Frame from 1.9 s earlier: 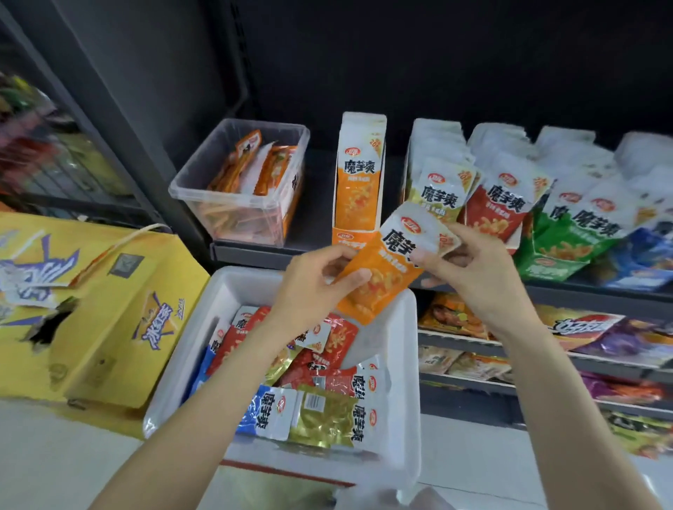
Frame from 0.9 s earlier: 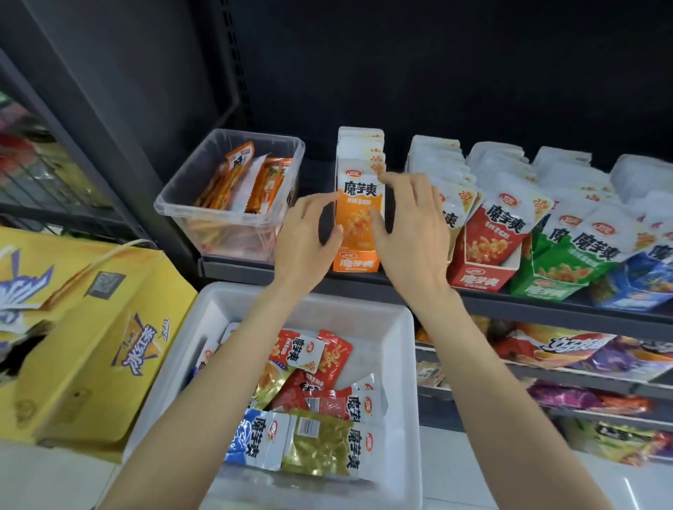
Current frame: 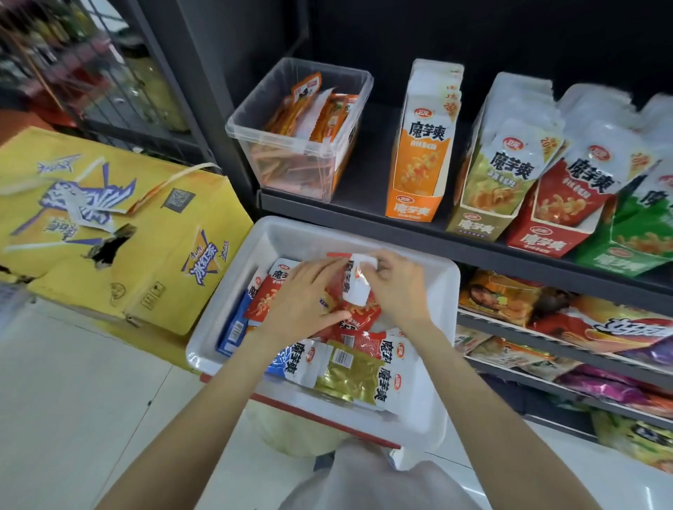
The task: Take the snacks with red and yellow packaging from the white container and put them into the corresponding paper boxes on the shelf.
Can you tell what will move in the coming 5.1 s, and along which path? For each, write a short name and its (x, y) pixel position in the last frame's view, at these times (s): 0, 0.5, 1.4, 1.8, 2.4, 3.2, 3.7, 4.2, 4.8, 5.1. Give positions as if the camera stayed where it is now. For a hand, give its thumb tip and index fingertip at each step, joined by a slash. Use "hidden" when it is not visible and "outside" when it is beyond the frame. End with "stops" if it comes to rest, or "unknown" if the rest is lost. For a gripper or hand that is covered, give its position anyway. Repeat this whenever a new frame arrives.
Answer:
red snack packet: (345, 281) (408, 288) (590, 191) (581, 184) (581, 184) (581, 184) (581, 184) hidden hidden hidden
red snack packet: (269, 291) (269, 291) (269, 291) (269, 291) (282, 286) (356, 285) (495, 239) (603, 175) (571, 185) (571, 185)
left hand: (350, 309)/(344, 260) (403, 284)/(397, 276) (520, 241)/(534, 216) (476, 226)/(487, 212) (293, 317)/(279, 286) (361, 305)/(358, 294) (457, 256)/(457, 230) (535, 228)/(537, 211) (537, 222)/(540, 205) (370, 250)/(378, 243)
right hand: (368, 262)/(365, 262) (425, 259)/(432, 250) (625, 179)/(668, 163) (570, 229)/(589, 218) (335, 315)/(326, 289) (364, 280)/(383, 245) (532, 229)/(582, 215) (654, 157)/outside (636, 193)/(644, 170) (433, 281)/(424, 271)

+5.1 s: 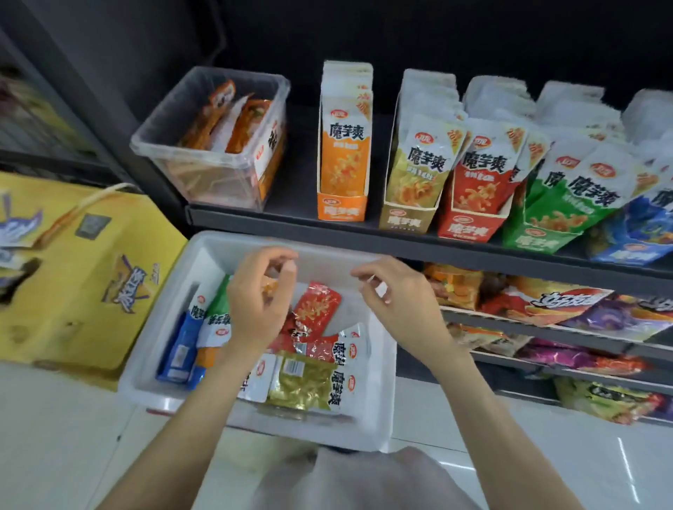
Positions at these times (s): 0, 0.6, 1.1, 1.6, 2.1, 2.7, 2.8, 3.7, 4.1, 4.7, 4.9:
gold snack packet: (312, 384) (309, 390) (298, 291) (395, 212) (419, 160) (403, 160) stops
gold snack packet: hidden hidden (313, 337) (313, 337) (313, 337) (313, 337) (313, 337) (303, 286) (327, 272) (431, 163) (430, 167)
left hand: (290, 259)/(299, 250) (297, 374)/(295, 342) (295, 312)/(291, 306) (337, 291)/(336, 272) (399, 197)/(389, 149) (370, 208)/(366, 178) (339, 243)/(339, 220) (291, 296)/(288, 289) (315, 289)/(314, 272) (396, 203)/(390, 166) (395, 202)/(389, 168)
right hand: (363, 281)/(354, 272) (311, 378)/(311, 362) (342, 269)/(338, 276) (422, 208)/(461, 179) (442, 150)/(462, 114) (427, 211)/(427, 191) (377, 260)/(367, 250) (366, 257)/(365, 232) (371, 246)/(384, 217) (457, 139)/(469, 125) (448, 146)/(466, 112)

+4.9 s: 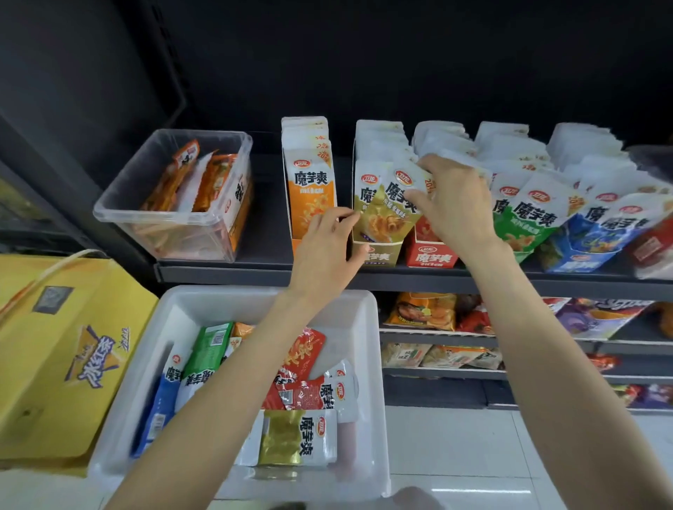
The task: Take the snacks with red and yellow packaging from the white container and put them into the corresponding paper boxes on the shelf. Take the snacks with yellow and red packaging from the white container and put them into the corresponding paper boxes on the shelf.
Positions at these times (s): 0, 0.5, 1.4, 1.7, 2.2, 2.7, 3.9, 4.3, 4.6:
gold snack packet: (294, 437) (294, 437) (294, 437) (288, 377) (306, 324) (390, 236) (376, 214) stops
gold snack packet: hidden hidden hidden (288, 402) (288, 402) (288, 402) (288, 402) (286, 398) (286, 384)
left hand: (364, 240)/(355, 209) (347, 247)/(344, 223) (284, 414)/(286, 388) (284, 376)/(287, 355) (308, 377)/(303, 347) (328, 259)/(322, 229) (308, 256)/(307, 241) (276, 415)/(269, 384) (295, 389)/(285, 372)
right hand: (405, 186)/(416, 155) (425, 211)/(439, 195) (303, 394)/(311, 396) (310, 349)/(309, 348) (333, 310)/(346, 291) (425, 230)/(430, 219) (358, 265)/(371, 257) (301, 404)/(284, 362) (288, 390)/(296, 361)

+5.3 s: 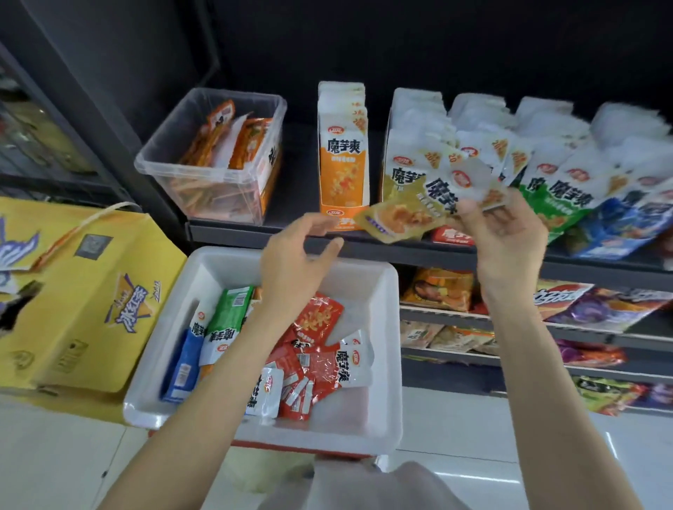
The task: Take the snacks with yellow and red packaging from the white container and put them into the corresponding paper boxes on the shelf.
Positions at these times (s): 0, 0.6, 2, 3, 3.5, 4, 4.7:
gold snack packet: (431, 203) (424, 175) (415, 187) stops
red snack packet: (331, 364) (331, 364) (322, 361) (328, 286) (559, 187) (484, 185) (480, 186)
left hand: (341, 241)/(337, 222) (389, 197)/(387, 186) (295, 375)/(286, 335) (321, 283)/(320, 285) (437, 233)/(443, 214) (443, 243)/(450, 215) (270, 313)/(272, 303)
right hand: (459, 199)/(465, 192) (441, 156)/(450, 141) (331, 356)/(325, 331) (362, 265)/(362, 251) (616, 177)/(644, 167) (499, 167)/(528, 143) (338, 313)/(334, 306)

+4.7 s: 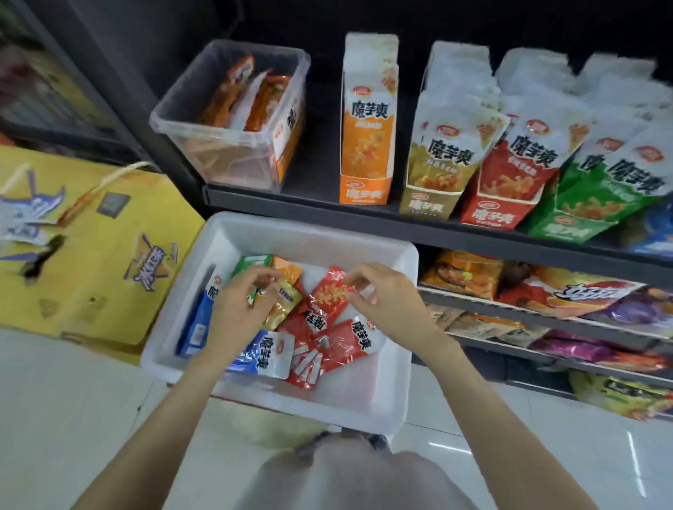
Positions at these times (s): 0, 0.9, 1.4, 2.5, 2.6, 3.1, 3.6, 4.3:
red snack packet: (327, 299) (340, 260) (468, 243) (522, 165) stops
red snack packet: (348, 342) (348, 342) (348, 342) (348, 342) (348, 342) (348, 342) (343, 310) (360, 284)
left hand: (279, 285)/(281, 275) (308, 275)/(303, 256) (440, 249)/(431, 230) (497, 225)/(510, 185) (487, 219)/(493, 195) (306, 334)/(306, 306) (339, 337)/(338, 294) (350, 275)/(355, 267)
right hand: (347, 291)/(344, 283) (356, 263)/(359, 259) (489, 241)/(488, 228) (549, 162)/(575, 171) (549, 178)/(566, 188) (347, 332)/(329, 307) (349, 319)/(352, 286) (392, 235)/(393, 233)

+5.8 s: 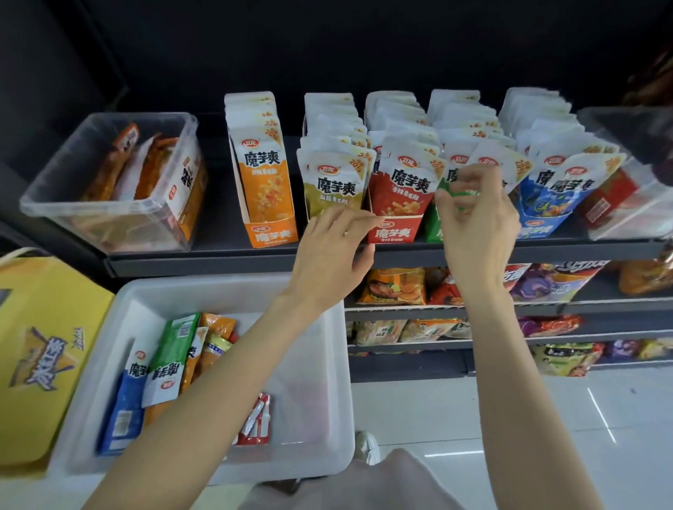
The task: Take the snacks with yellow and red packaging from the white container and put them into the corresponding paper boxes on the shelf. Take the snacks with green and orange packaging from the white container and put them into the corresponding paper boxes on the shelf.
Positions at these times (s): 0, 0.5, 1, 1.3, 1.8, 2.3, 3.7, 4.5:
green snack packet: (171, 359) (206, 333) (185, 344) (199, 361) (243, 327) (518, 192) (463, 190) (463, 190)
orange snack packet: hidden hidden (186, 391) (186, 391) (186, 391) (186, 391) hidden (202, 357)
left hand: (370, 241)/(374, 216) (219, 354)/(210, 335) (152, 355)/(161, 343) (177, 342)/(170, 337) (229, 301)/(225, 290) (413, 239)/(417, 220) (234, 301)/(235, 291) (211, 349)/(206, 330)
right hand: (443, 185)/(460, 174) (275, 333)/(263, 315) (220, 363)/(213, 344) (203, 332)/(197, 307) (245, 299)/(246, 282) (585, 180)/(597, 187) (302, 300)/(296, 294) (225, 337)/(231, 328)

